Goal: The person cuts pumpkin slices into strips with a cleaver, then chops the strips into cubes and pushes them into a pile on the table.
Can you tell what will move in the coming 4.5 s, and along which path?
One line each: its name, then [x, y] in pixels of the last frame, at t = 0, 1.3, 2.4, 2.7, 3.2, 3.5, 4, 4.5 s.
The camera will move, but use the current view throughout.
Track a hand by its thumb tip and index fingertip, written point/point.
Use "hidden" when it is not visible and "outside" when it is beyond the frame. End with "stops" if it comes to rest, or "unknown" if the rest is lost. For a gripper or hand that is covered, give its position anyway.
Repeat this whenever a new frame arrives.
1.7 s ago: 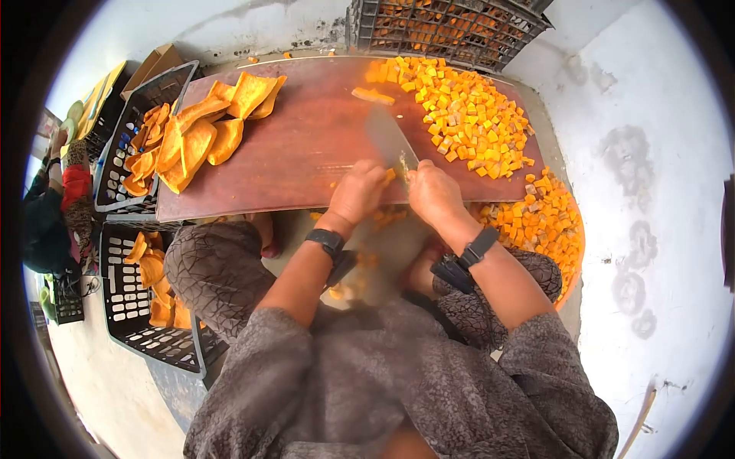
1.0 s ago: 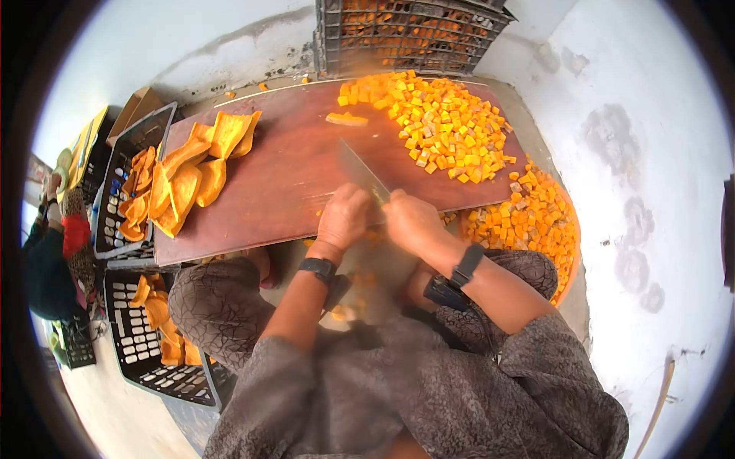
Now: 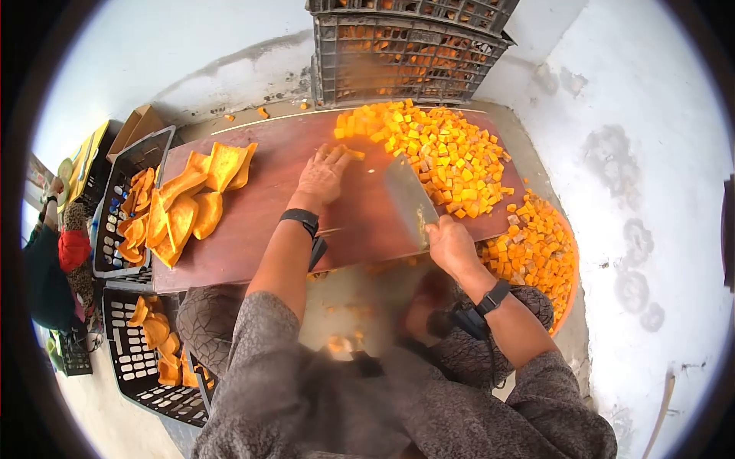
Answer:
steel cleaver: [410, 197] [385, 215] [369, 214] [365, 187] [357, 215] [351, 206] [393, 192] [379, 218]
long pumpkin strip: [348, 151] [364, 227] [357, 232] [357, 233] hidden hidden hidden hidden
left hand: [335, 172]/[350, 153] [356, 235]/[355, 227] [350, 240]/[350, 236] [351, 239]/[350, 238] [349, 240]/[351, 236] [353, 240]/[355, 238] [345, 226]/[349, 224] [295, 210]/[296, 207]
right hand: [430, 227]/[440, 230] [411, 249]/[425, 249] [397, 246]/[410, 244] [384, 219]/[394, 220] [383, 247]/[396, 246] [372, 237]/[380, 237] [407, 229]/[412, 229] [404, 244]/[409, 244]

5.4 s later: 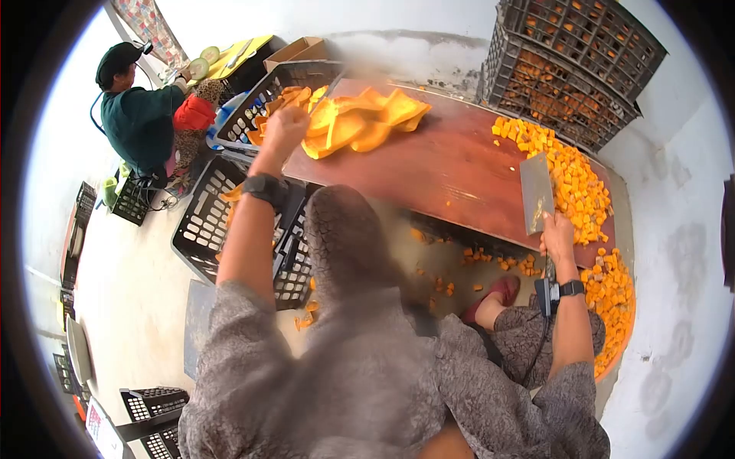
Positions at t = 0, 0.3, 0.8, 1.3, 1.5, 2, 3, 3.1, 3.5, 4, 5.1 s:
steel cleaver: [536, 192] [529, 190] [519, 186] [526, 186] [528, 185] [526, 191] [523, 184] [523, 185] [527, 193] [522, 192] [519, 196]
broad pumpkin slice: [341, 130] [341, 130] [343, 133] [413, 125] [481, 155] [489, 200] [502, 206] stops
left hand: [308, 117]/[305, 116] [330, 137]/[322, 128] [336, 132]/[329, 132] [399, 117]/[399, 122] [469, 151]/[467, 154] [477, 201]/[475, 193] [490, 232]/[504, 205] [491, 235]/[508, 211] [496, 235]/[508, 201] [490, 233]/[499, 204] [490, 231]/[502, 210]
right hand: [546, 212]/[543, 224] [536, 212]/[537, 220] [530, 214]/[536, 220] [530, 217]/[537, 216] [531, 217]/[537, 215] [532, 221]/[536, 224] [533, 213]/[538, 220] [534, 214]/[538, 221] [533, 226]/[537, 229] stops

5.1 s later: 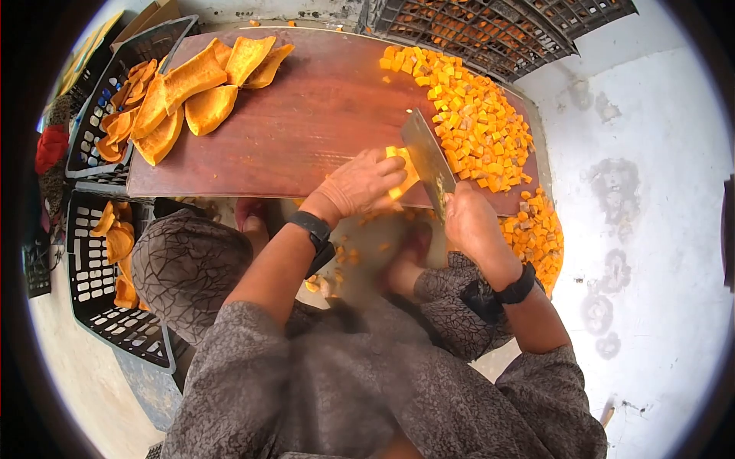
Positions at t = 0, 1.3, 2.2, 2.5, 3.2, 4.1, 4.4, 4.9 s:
steel cleaver: [427, 157] [414, 122] [422, 153] [414, 147] [403, 121] [403, 118] [423, 127] [416, 149]
left hand: [392, 205]/[405, 177] [399, 195]/[398, 172] [394, 195]/[401, 174] [393, 195]/[399, 177] [395, 194]/[393, 179] [386, 188]/[389, 173] [395, 197]/[395, 177] [394, 199]/[391, 180]
right hand: [447, 198]/[457, 202] [427, 163]/[434, 163] [443, 193]/[452, 195] [430, 188]/[436, 187] [419, 170]/[425, 168] [416, 164]/[420, 160] [434, 169]/[440, 169] [433, 186]/[442, 189]

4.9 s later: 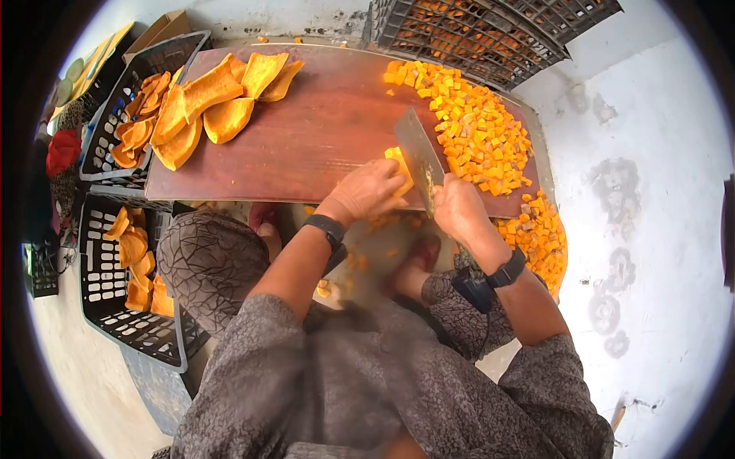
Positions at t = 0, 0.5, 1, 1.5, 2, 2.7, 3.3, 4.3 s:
steel cleaver: [419, 155] [415, 153] [408, 138] [402, 126] [405, 129] [416, 138] [410, 157] [396, 144]
left hand: [401, 202]/[398, 184] [401, 200]/[398, 181] [402, 197]/[399, 182] [405, 197]/[401, 179] [403, 196]/[401, 180] [393, 180]/[394, 173] stops
right hand: [436, 188]/[445, 191] [432, 182]/[441, 185] [422, 173]/[428, 174] [416, 167]/[419, 165] [418, 173]/[424, 171] [434, 174]/[443, 175] [431, 191]/[438, 188] [415, 189]/[419, 189]

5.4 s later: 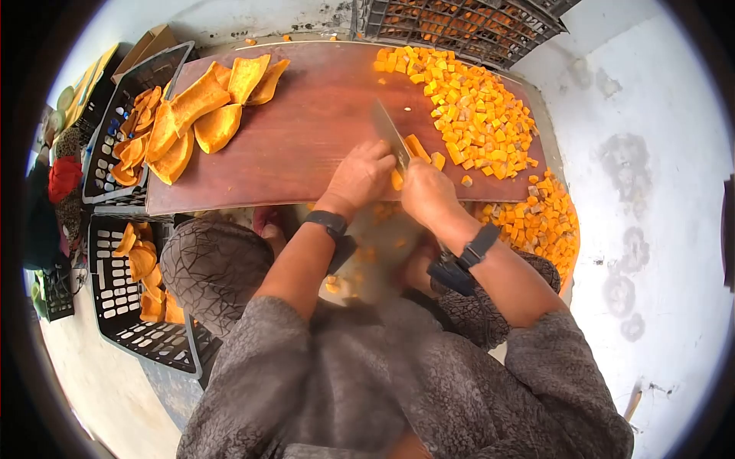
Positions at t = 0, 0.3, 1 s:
steel cleaver: [390, 133] [390, 113] [476, 172]
left hand: [386, 170]/[393, 163] [386, 171]/[393, 163] [389, 180]/[414, 161]
right hand: [410, 180]/[413, 176] [406, 149]/[414, 149] [478, 211]/[486, 216]

